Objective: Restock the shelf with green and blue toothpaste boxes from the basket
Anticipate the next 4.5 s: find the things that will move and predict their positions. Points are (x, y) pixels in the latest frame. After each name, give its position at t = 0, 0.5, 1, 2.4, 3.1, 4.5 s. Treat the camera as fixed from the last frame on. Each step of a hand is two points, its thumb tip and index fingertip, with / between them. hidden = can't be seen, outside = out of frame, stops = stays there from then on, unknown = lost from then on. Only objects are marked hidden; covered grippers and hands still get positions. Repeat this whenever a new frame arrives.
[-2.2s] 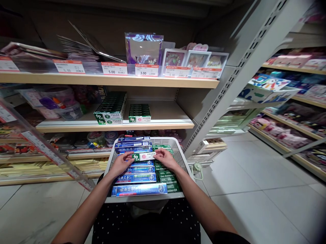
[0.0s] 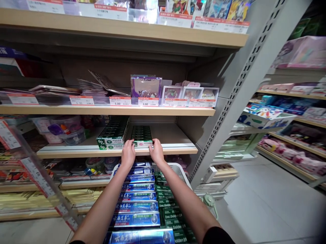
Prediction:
green and white toothpaste box: hidden hidden hidden hidden (142, 179) (141, 149)
green and white toothpaste box: hidden hidden hidden (152, 197) (140, 192) (140, 192)
left hand: (134, 144)/(136, 140) (137, 149)/(135, 139) (171, 222)/(174, 200) (141, 196)/(145, 183) (133, 181)/(128, 177) (132, 148)/(131, 144)
right hand: (151, 145)/(150, 140) (150, 148)/(154, 139) (192, 242)/(173, 199) (168, 196)/(162, 188) (151, 179)/(154, 169) (149, 150)/(153, 145)

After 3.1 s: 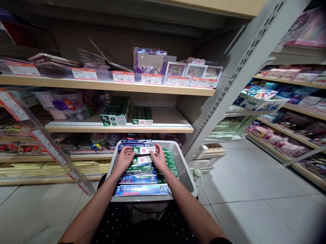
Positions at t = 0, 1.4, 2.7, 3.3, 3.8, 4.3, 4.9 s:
green and white toothpaste box: (144, 150) (143, 126) (143, 123) stops
left hand: (136, 151)/(132, 149) (135, 125)/(134, 122) (134, 130)/(134, 122) (128, 155)/(128, 151) (132, 158)/(131, 161) (133, 161)/(132, 161) (132, 158)/(131, 156)
right hand: (151, 151)/(154, 144) (150, 127)/(154, 123) (152, 129)/(156, 122) (157, 152)/(157, 150) (152, 159)/(152, 158) (152, 159)/(153, 159) (152, 158)/(153, 155)

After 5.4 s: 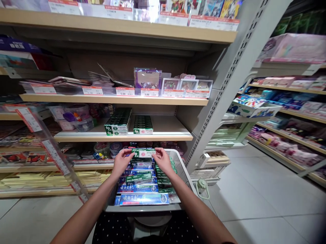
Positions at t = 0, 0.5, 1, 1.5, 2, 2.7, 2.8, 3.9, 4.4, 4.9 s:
green and white toothpaste box: (144, 153) (144, 136) (144, 132) stops
left hand: (134, 153)/(132, 150) (135, 135)/(135, 132) (135, 132)/(136, 130) (135, 130)/(135, 127) (136, 135)/(136, 128) (129, 161)/(130, 159) (129, 164)/(130, 161) (132, 162)/(130, 162) stops
right hand: (153, 154)/(155, 150) (152, 135)/(152, 131) (151, 133)/(152, 129) (151, 131)/(151, 128) (150, 135)/(153, 128) (156, 158)/(156, 157) (153, 161)/(154, 158) (151, 162)/(152, 161) stops

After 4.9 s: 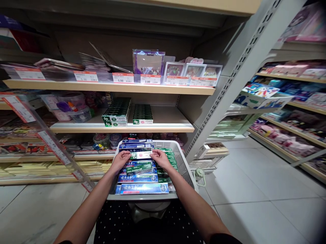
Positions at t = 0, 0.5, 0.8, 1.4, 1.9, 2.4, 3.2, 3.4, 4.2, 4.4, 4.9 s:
green and white toothpaste box: (141, 155) (142, 146) (144, 127) (143, 123) stops
green and white toothpaste box: (139, 167) (139, 167) (139, 167) (139, 167) (139, 167) (139, 167) (141, 163) (142, 160) (142, 159) (142, 159) (144, 128)
left hand: (133, 154)/(130, 153) (133, 146)/(131, 142) (135, 127)/(133, 123) (134, 123)/(135, 120) (134, 121)/(134, 118) (136, 137)/(137, 130) (132, 164)/(131, 159) (133, 159)/(130, 158) (134, 160)/(131, 159) (134, 160)/(131, 158) (135, 128)/(133, 125)
right hand: (150, 154)/(152, 152) (152, 147)/(154, 143) (153, 128)/(154, 125) (152, 124)/(152, 120) (151, 122)/(152, 119) (150, 136)/(150, 132) (151, 163)/(151, 158) (153, 159)/(154, 158) (153, 159)/(153, 158) (152, 158)/(153, 159) (151, 129)/(154, 125)

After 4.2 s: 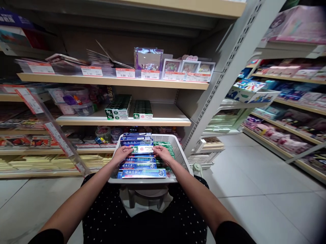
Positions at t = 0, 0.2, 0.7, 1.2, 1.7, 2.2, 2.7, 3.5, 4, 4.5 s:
green and white toothpaste box: (143, 149) (142, 149) (144, 121) (144, 116) stops
bunch of green toothpaste boxes: hidden hidden hidden hidden hidden hidden (165, 150) (169, 156) (171, 150) (145, 149)
left hand: (135, 149)/(132, 149) (135, 148)/(132, 148) (136, 120)/(134, 118) (136, 116)/(135, 113) (136, 114)/(135, 112) (137, 114)/(136, 112) (160, 138)/(161, 134) (161, 174)/(165, 151) (162, 166)/(170, 146) (140, 161)/(143, 157)
right hand: (152, 148)/(153, 149) (152, 147)/(152, 149) (151, 122)/(154, 118) (151, 117)/(152, 114) (151, 115)/(153, 114) (151, 115)/(153, 114) (165, 125)/(164, 124) (164, 145)/(164, 144) (167, 136)/(167, 138) (139, 141)/(143, 145)

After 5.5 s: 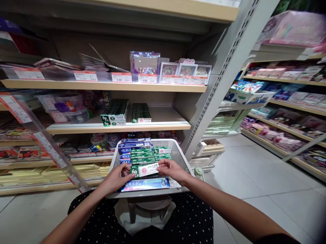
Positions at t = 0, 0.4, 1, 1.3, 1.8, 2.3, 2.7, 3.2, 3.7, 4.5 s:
green and white toothpaste box: (145, 170) (143, 166) (142, 122) stops
left hand: (134, 173)/(130, 171) (132, 167)/(128, 166) (135, 123)/(134, 120) (134, 121)/(134, 119) (134, 122)/(133, 117) (130, 137)/(131, 133) (127, 150)/(129, 150) (131, 153)/(132, 150) (130, 149)/(129, 149) (133, 146)/(131, 144)
right hand: (157, 168)/(159, 164) (154, 164)/(155, 159) (151, 123)/(152, 118) (151, 121)/(151, 118) (151, 122)/(151, 118) (155, 136)/(154, 132) (154, 149)/(152, 147) (152, 152)/(149, 148) (152, 149)/(151, 147) (149, 148)/(152, 144)

